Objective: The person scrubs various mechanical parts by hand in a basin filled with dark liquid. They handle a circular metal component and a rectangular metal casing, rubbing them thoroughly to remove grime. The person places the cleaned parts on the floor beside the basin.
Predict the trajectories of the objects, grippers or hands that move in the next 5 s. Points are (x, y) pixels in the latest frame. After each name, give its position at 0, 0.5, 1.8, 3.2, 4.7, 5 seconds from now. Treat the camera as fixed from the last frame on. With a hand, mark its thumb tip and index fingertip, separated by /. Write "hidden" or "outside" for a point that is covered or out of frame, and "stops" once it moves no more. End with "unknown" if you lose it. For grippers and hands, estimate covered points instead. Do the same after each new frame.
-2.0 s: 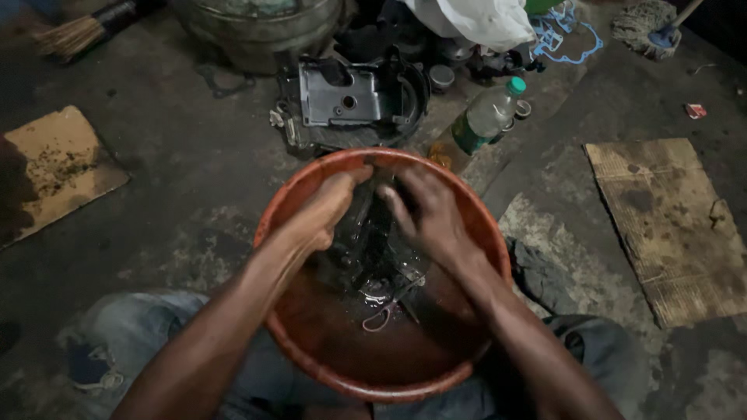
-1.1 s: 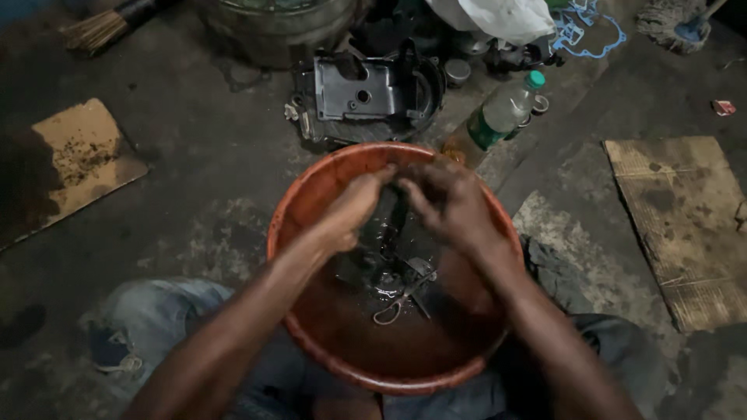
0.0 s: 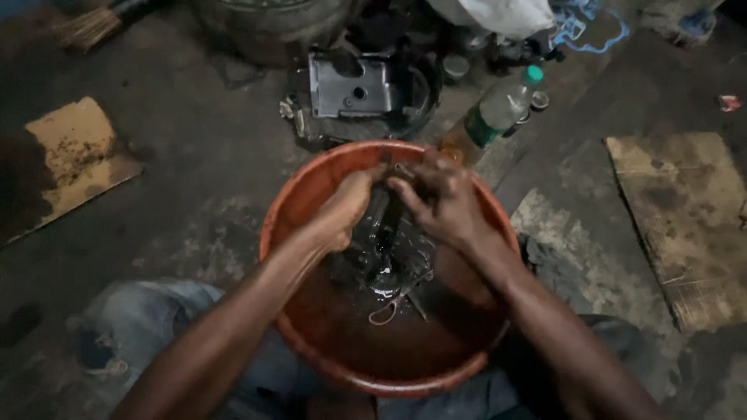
black circular engine cover: (381, 231) (377, 225) (365, 228) (375, 229) stops
small dark scrubbing pad: (405, 177) (381, 228) (403, 188) (426, 172) (422, 187) (422, 227)
left hand: (378, 171)/(389, 177) (379, 170)/(392, 178) (388, 216)/(383, 181) (394, 227)/(397, 185) (385, 239)/(385, 192) (366, 230)/(369, 181)
right hand: (395, 183)/(393, 173) (369, 240)/(361, 226) (401, 195)/(407, 179) (430, 174)/(430, 155) (413, 197)/(412, 177) (432, 225)/(434, 227)

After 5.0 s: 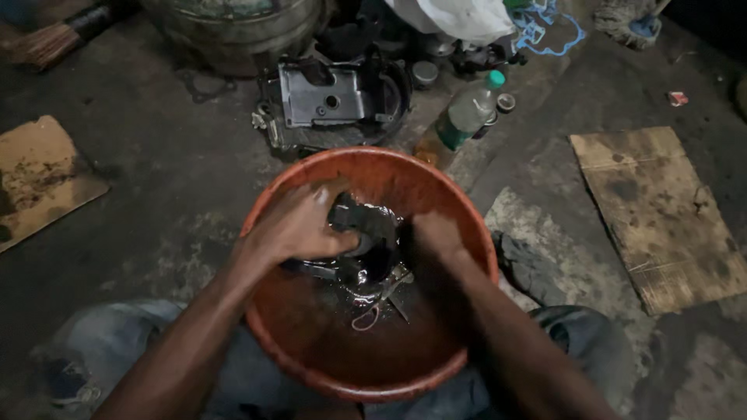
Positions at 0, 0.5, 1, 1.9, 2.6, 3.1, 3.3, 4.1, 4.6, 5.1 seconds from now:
black circular engine cover: (356, 243) (352, 241) (351, 240) (342, 239) (345, 244) (355, 217) (355, 223) (372, 233) (369, 240) (358, 227)
small dark scrubbing pad: (406, 233) (392, 211) (389, 210) (403, 219) (406, 216) (423, 233) (434, 216) (422, 215) (400, 219) (413, 207)
left hand: (348, 241)/(348, 192) (365, 239)/(345, 198) (374, 241)/(356, 191) (369, 231)/(355, 184) (372, 231)/(362, 186) (326, 222)/(316, 188) (316, 228)/(308, 197) (388, 225)/(377, 201) (391, 230)/(384, 197) (332, 230)/(328, 196)
right hand: (416, 231)/(418, 232) (396, 216)/(385, 188) (396, 219)/(382, 196) (409, 226)/(398, 216) (400, 211)/(414, 195) (419, 234)/(427, 232) (430, 221)/(436, 212) (424, 217)/(414, 202) (411, 226)/(406, 210) (431, 219)/(426, 212)

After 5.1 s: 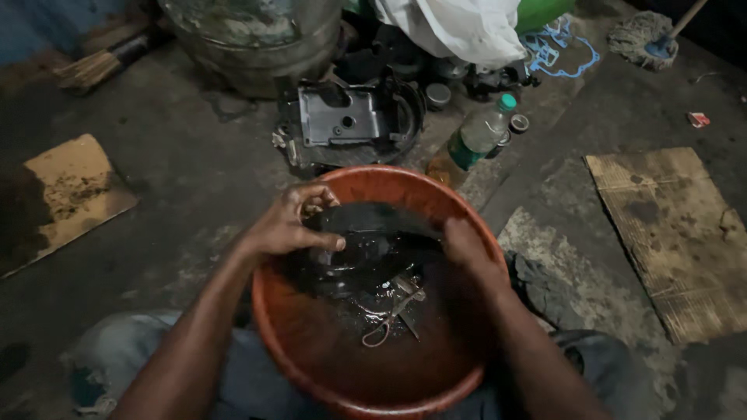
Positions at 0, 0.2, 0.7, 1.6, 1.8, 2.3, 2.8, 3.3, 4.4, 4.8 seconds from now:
black circular engine cover: (364, 245) (367, 241) (369, 248) (363, 249) (360, 246) (371, 258) (371, 260) (368, 262) (357, 266) (355, 265)
small dark scrubbing pad: (419, 227) (425, 222) (438, 211) (408, 227) (397, 225) (420, 222) (417, 222) (403, 217) (414, 233) (403, 228)
left hand: (339, 247)/(336, 214) (335, 256)/(335, 217) (375, 260)/(371, 218) (372, 250)/(355, 211) (370, 249)/(346, 210) (371, 263)/(369, 231) (398, 255)/(386, 214) (381, 249)/(373, 208) (364, 249)/(362, 212) (366, 247)/(362, 215)
right hand: (438, 238)/(434, 230) (431, 253)/(426, 242) (429, 211)/(425, 203) (435, 240)/(404, 225) (422, 239)/(395, 223) (419, 222)/(411, 217) (422, 220)/(412, 215) (406, 218)/(406, 217) (407, 243)/(408, 241) (403, 230)/(399, 213)

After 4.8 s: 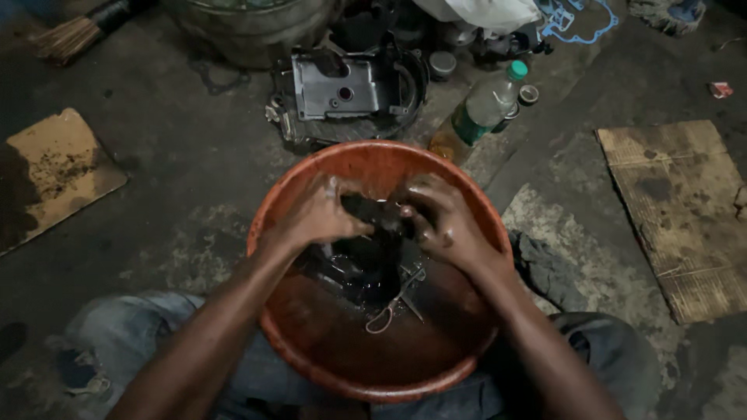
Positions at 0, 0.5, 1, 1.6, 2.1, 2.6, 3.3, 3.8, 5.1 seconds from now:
black circular engine cover: (356, 247) (360, 246) (356, 228) (365, 249) (364, 252) (365, 249) (332, 226) (335, 226) (346, 232)
small dark scrubbing pad: (406, 210) (431, 198) (426, 212) (387, 230) (389, 224) (404, 232) (367, 219) (418, 232) (388, 242)
left hand: (367, 229)/(363, 195) (358, 228)/(356, 210) (336, 213)/(349, 183) (340, 223)/(362, 195) (326, 219)/(349, 195) (323, 213)/(346, 186) (334, 178)/(341, 172) (316, 177)/(321, 167) (348, 181)/(340, 151)
right hand: (406, 211)/(402, 193) (429, 196)/(431, 182) (418, 221)/(420, 215) (389, 234)/(379, 217) (403, 224)/(391, 206) (419, 243)/(398, 224) (361, 220)/(363, 202) (416, 229)/(432, 225) (377, 238)/(382, 232)

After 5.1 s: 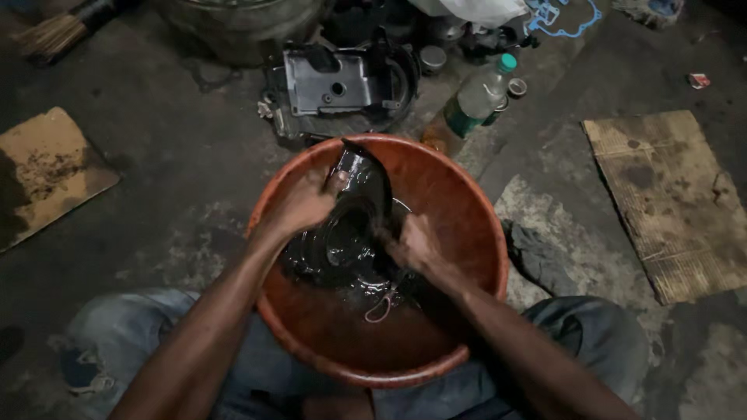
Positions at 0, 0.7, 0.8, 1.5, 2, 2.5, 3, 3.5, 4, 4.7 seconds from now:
black circular engine cover: (344, 224) (347, 197) (366, 196) (383, 219) (384, 220) (379, 214) (395, 208) (396, 205) (398, 177) (374, 194)
small dark scrubbing pad: (385, 233) (424, 217) (423, 214) (382, 233) stops
left hand: (346, 174)/(336, 144) (364, 189)/(365, 140) (367, 210)/(375, 180) (337, 200)/(335, 176) (316, 163)/(315, 159) (307, 156)/(306, 169) (301, 150)/(311, 167) (306, 158)/(314, 158) (300, 154)/(311, 160) (291, 143)/(309, 162)
right hand: (374, 230)/(379, 224) (422, 225)/(431, 219) (422, 222)/(433, 215) (436, 200)/(433, 191) (434, 204)/(442, 181) (439, 201)/(444, 185) (453, 196)/(451, 177) (459, 192)/(450, 172) (431, 201)/(432, 165) (411, 240)/(399, 198)

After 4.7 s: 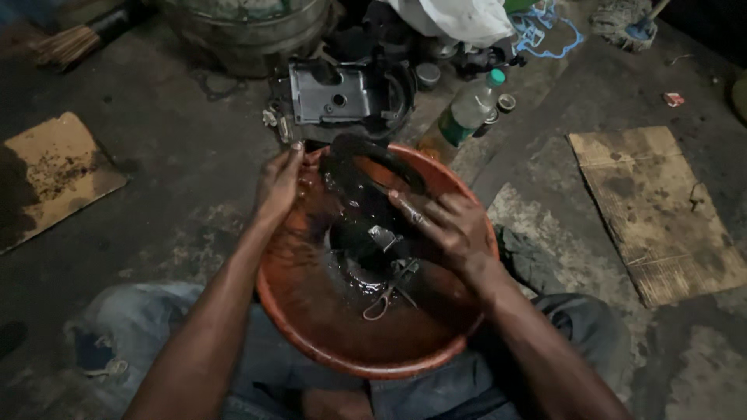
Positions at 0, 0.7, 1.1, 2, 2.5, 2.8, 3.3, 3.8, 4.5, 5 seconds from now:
black circular engine cover: (373, 192) (550, 165) (529, 182) (523, 174) stops
rectangular metal casing: (337, 92) (337, 92) (337, 92) (329, 93) (363, 96) (337, 167) (338, 213) (343, 221) (357, 248) (348, 242)
small dark scrubbing pad: (383, 237) (383, 237) (383, 237) (383, 237) (383, 237) (387, 229) (393, 215) (400, 201) (390, 208) (373, 229)
plastic bottle with green cap: (461, 117) (463, 111) (443, 109) stops
left hand: (295, 149)/(311, 168) (306, 157)/(316, 172) (314, 168)/(321, 176) (320, 177)/(327, 179) (316, 176)/(319, 173) (314, 165)/(319, 160) (328, 193)/(326, 162) (327, 192)/(334, 187) (349, 220)/(350, 217) (343, 216)/(346, 213)
right hand: (406, 236)/(396, 195) (598, 176)/(614, 178) (570, 192)/(571, 205) (374, 128)/(380, 110) (402, 100)/(400, 104) (413, 211)/(400, 213) (381, 252)/(385, 236) (406, 204)/(405, 180) (384, 206)/(374, 196) (370, 222)/(366, 219)

